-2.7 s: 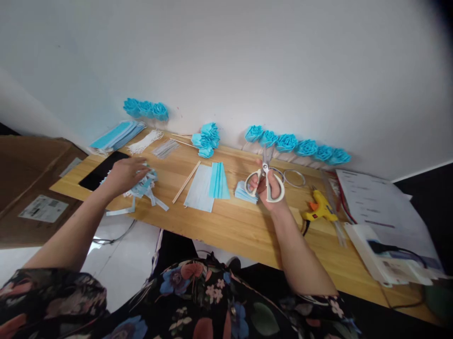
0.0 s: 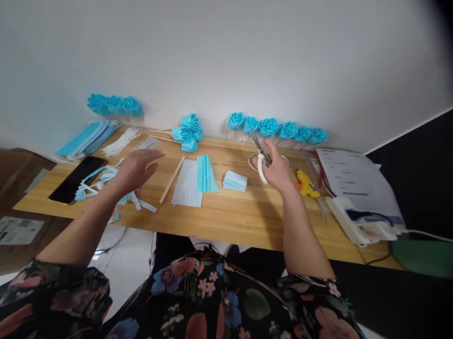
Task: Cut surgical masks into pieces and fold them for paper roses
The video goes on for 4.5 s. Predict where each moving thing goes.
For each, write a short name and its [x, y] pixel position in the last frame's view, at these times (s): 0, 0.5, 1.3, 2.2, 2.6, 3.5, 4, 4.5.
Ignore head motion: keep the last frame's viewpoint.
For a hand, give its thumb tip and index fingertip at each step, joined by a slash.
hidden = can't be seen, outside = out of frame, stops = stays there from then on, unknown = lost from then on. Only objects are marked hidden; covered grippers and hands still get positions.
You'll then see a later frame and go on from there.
white-handled scissors: [261, 157] [264, 176] [269, 179] stops
pleated blue-and-white mask piece: [206, 174] [206, 174] [205, 167] [226, 163] [225, 163] [224, 161] stops
left hand: [157, 163]/[165, 156] [192, 182]/[199, 178] [191, 184]/[195, 178] [219, 155]/[218, 163] [210, 154]/[207, 164] [210, 151]/[207, 161] [206, 149]/[204, 158] [208, 149]/[203, 160]
right hand: [252, 161]/[261, 143] [258, 178]/[263, 169] [221, 172]/[218, 172] [238, 156]/[238, 166] [245, 157]/[242, 165] [251, 157]/[245, 170] [238, 158]/[242, 172] [239, 159]/[239, 169]

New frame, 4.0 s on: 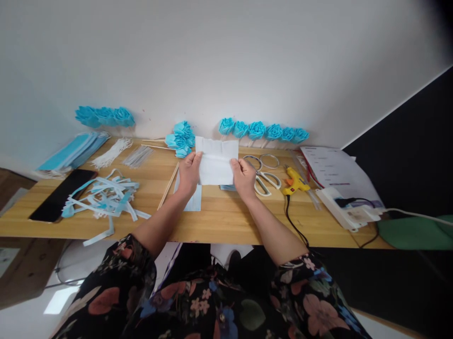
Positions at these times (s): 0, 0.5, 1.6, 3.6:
pleated blue-and-white mask piece: [217, 161] [219, 159] [222, 168] [214, 190]
left hand: [202, 152]/[200, 161] [204, 151]/[200, 163] [210, 158]/[211, 164] unknown
right hand: [233, 158]/[238, 172] [234, 159]/[234, 169] [237, 158]/[238, 170] [223, 179]/[230, 190]

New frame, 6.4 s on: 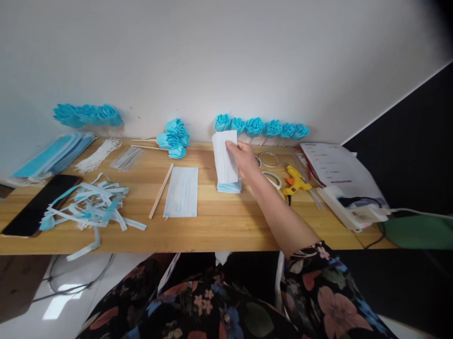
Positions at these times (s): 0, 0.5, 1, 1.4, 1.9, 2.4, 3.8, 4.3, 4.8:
pleated blue-and-white mask piece: [225, 157] [226, 168] [227, 159] [221, 169] [216, 169] [217, 171] [210, 164] [214, 159] [212, 156]
right hand: [226, 139]/[228, 148] [233, 149]/[229, 154] [239, 145]/[231, 150] [230, 154]/[223, 160] [230, 151]/[225, 161] [233, 152]/[238, 168] [224, 157]/[231, 171] [228, 155]/[234, 170] [230, 155]/[234, 170]

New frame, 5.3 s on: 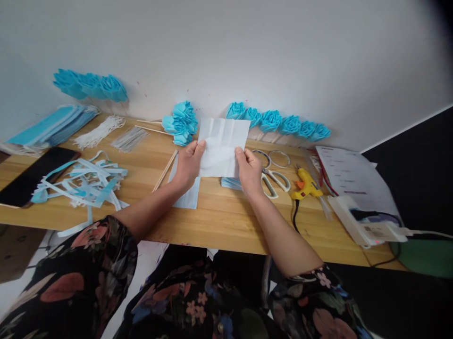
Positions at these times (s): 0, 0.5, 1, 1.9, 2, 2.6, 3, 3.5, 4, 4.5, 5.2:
pleated blue-and-white mask piece: [222, 148] [221, 149] [223, 153] [220, 166] [222, 168] [222, 173] [222, 172] [223, 160] [223, 156] [217, 149] [224, 144]
left hand: [207, 139]/[203, 152] [206, 143]/[204, 153] [212, 145]/[209, 155] [212, 146]/[215, 151] [212, 145]/[215, 153] [213, 146]/[213, 158] [214, 145]/[216, 154] [207, 136]/[218, 148] [209, 141]/[205, 154] [200, 136]/[201, 148] unknown
right hand: [238, 147]/[242, 164] [239, 147]/[242, 164] [239, 145]/[234, 151] [239, 147]/[235, 157] [239, 147]/[234, 155] [241, 147]/[245, 164] [245, 146]/[240, 160] [238, 147]/[239, 163] [244, 145]/[248, 164] [233, 150]/[237, 167] [236, 147]/[243, 166]

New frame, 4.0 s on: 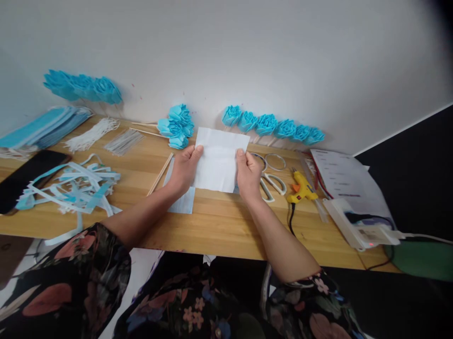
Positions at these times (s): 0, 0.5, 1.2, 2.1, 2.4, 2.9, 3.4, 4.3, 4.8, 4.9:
pleated blue-and-white mask piece: [219, 160] [213, 152] [220, 148] [222, 141] [216, 136] [215, 133] [215, 136] [223, 132] stops
left hand: [205, 145]/[201, 158] [196, 139]/[197, 152] unknown
right hand: [240, 149]/[244, 167] [229, 154]/[234, 171] [232, 151]/[239, 169] [235, 151]/[235, 167] [223, 156]/[223, 172] [226, 153]/[226, 171] [227, 153]/[224, 166] [230, 150]/[227, 161] stops

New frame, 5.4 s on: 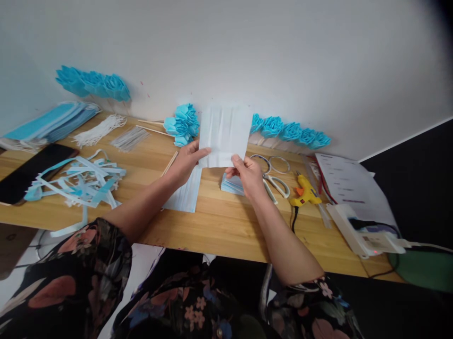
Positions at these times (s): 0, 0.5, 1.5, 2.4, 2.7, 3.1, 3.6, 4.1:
pleated blue-and-white mask piece: [224, 137] [221, 152] [223, 160] [224, 169] stops
left hand: [213, 148]/[213, 146] [218, 152]/[217, 156] [218, 151]/[214, 163] [213, 146]/[208, 158] [212, 146]/[206, 159] [213, 146]/[213, 158] [219, 154]/[217, 157] [214, 145]/[211, 158]
right hand: [233, 153]/[231, 164] [233, 154]/[231, 161] [243, 148]/[239, 152] [246, 149]/[246, 165] [246, 149]/[246, 165] [245, 150]/[247, 168] [240, 152]/[235, 163] [245, 150]/[243, 165]

